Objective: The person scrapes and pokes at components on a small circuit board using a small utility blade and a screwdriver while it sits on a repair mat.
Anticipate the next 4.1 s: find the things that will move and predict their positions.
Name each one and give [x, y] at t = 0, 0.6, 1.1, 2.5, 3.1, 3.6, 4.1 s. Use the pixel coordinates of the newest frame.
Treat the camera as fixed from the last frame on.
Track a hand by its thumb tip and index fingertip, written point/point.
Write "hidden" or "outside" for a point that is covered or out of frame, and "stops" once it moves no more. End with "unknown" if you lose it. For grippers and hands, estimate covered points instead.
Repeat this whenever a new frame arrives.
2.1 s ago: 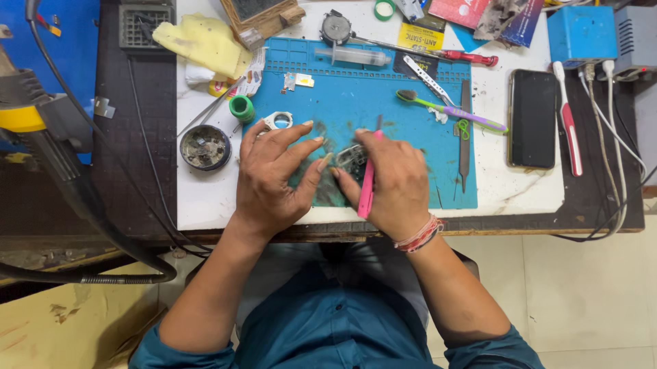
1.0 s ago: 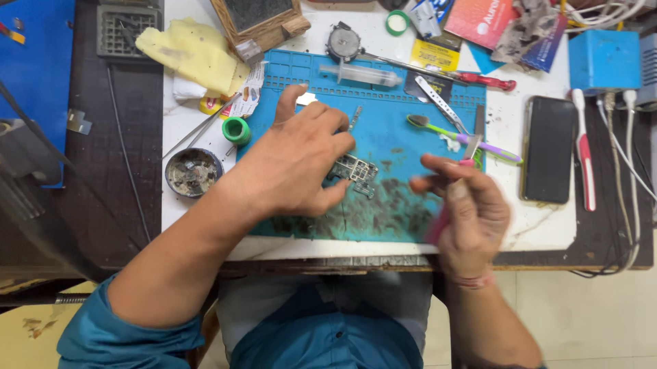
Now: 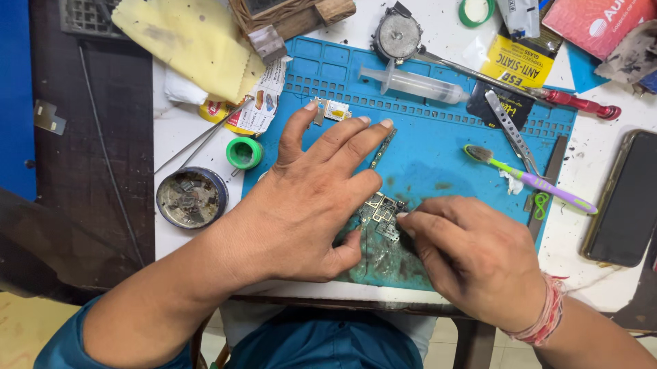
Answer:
small circuit board: [380, 211] [376, 205] [373, 201] [363, 196] stops
left hand: [358, 238]/[362, 188] [363, 232]/[349, 181] [361, 222]/[349, 188] [353, 218]/[344, 180] [353, 217]/[342, 179] [358, 215]/[343, 176] [337, 232]/[334, 182]
right hand: [418, 234]/[406, 217] [409, 234]/[402, 211] [400, 233]/[389, 210] [392, 228]/[380, 206] [391, 227]/[378, 205] [397, 209]/[393, 188] [478, 194]/[463, 167]

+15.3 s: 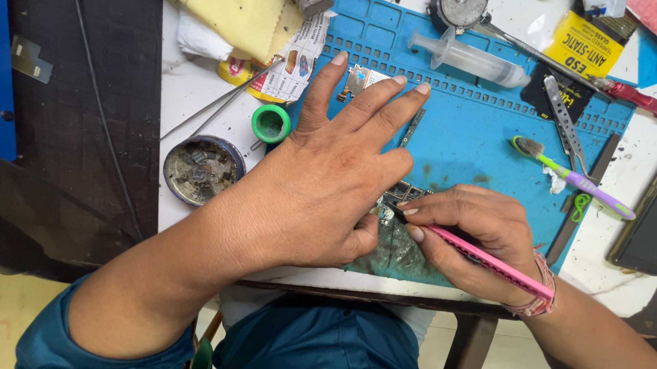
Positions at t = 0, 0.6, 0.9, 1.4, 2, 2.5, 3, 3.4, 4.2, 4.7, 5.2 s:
pink utility knife: [478, 254] [482, 255] [482, 255] [484, 253] [483, 252] [483, 252] [481, 253] [480, 253] [478, 252] [478, 254] [529, 229]
left hand: [367, 221]/[376, 175] [367, 222]/[379, 175] [369, 223]/[377, 175] [365, 222]/[377, 177] [369, 221]/[378, 176] [367, 221]/[379, 176] [368, 223]/[379, 174] [367, 222]/[379, 174] [369, 221]/[378, 176] [370, 223]/[379, 177] [388, 222]/[372, 172]
right hand: [417, 231]/[412, 216] [419, 232]/[414, 219] [419, 230]/[415, 217] [420, 227]/[418, 216] [420, 224]/[417, 213] [419, 227]/[415, 215] [417, 227]/[414, 214] [417, 228]/[413, 216] [415, 230]/[413, 217] [414, 230]/[412, 219] [469, 210]/[469, 192]

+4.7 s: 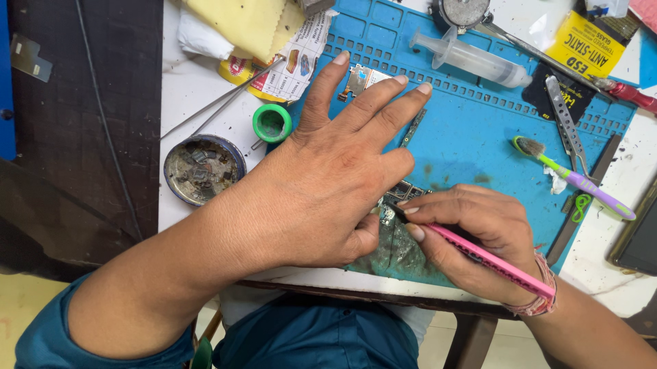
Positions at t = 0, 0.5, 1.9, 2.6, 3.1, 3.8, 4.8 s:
small circuit board: [398, 196] [402, 196] [419, 168] stops
pink utility knife: [478, 253] [529, 228] [513, 240] [507, 241] [509, 241] [505, 245] [496, 256]
left hand: [370, 222]/[379, 176] [388, 221]/[372, 172] [393, 208]/[391, 186] [379, 211]/[389, 187] stops
right hand: [414, 229]/[412, 218] [469, 209]/[469, 191] [434, 211]/[438, 200] [431, 211]/[435, 199] [431, 211]/[435, 199] [434, 216]/[431, 202] [427, 231]/[420, 218]

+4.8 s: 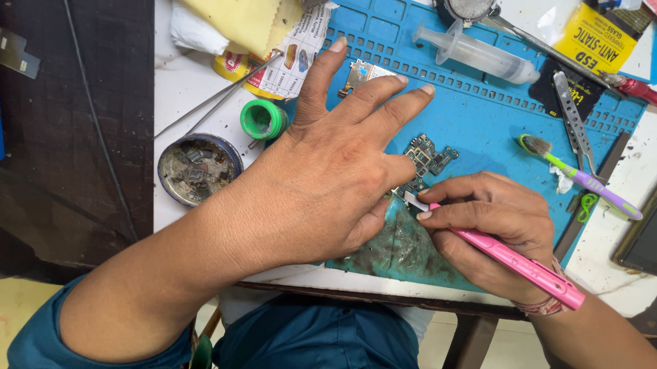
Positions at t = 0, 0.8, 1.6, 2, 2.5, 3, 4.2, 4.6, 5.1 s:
small circuit board: [420, 163] [420, 164] [422, 164] [420, 164] [421, 164] [422, 164] [422, 164] [422, 165] [437, 160]
pink utility knife: [503, 254] [501, 254] [501, 254] [502, 249] [503, 250] [503, 249] [501, 249] [510, 246] [558, 243]
left hand: [381, 214]/[389, 185] [381, 212]/[388, 183] [382, 214]/[389, 183] [384, 213]/[390, 182] [384, 211]/[391, 182] [385, 212]/[392, 181] [385, 212]/[392, 183] [383, 207]/[390, 182] [418, 192]/[408, 174]
right hand: [431, 228]/[424, 216] [429, 227]/[423, 215] [429, 224]/[424, 212] [434, 223]/[428, 209] [435, 221]/[429, 208] [436, 220]/[430, 206] [433, 219]/[427, 206] [443, 218]/[437, 205] [467, 220]/[476, 202]

